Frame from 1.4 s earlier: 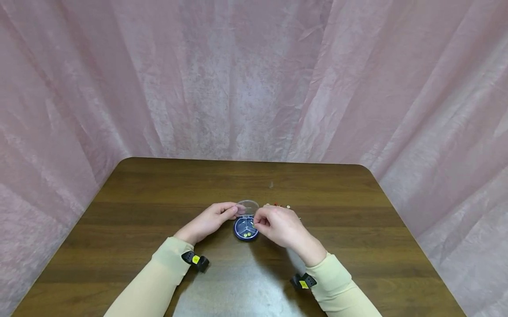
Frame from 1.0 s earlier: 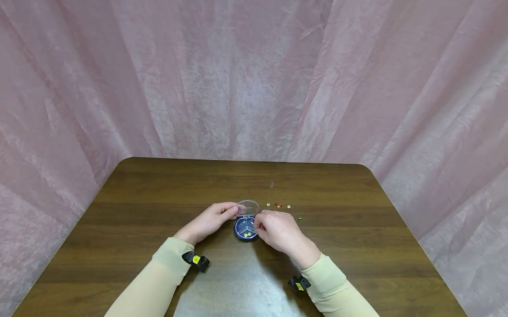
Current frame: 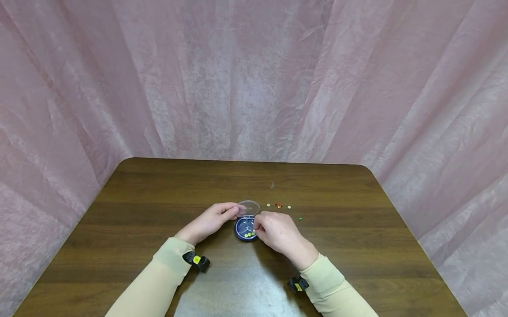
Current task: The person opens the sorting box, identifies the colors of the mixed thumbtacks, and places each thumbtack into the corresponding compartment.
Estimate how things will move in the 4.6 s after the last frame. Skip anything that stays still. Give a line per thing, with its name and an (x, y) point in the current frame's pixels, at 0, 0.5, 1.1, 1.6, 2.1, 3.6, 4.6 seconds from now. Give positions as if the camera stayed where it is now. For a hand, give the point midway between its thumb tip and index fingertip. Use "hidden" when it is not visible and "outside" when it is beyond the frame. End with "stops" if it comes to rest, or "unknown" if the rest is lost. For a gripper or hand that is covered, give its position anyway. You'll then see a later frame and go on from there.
green thumbtack: (301, 219) (301, 219) (301, 218) (300, 218) (299, 220) (299, 222) (283, 208)
right hand: (256, 228) (285, 216) (301, 218) (300, 219) (299, 221) (299, 221) (283, 209)

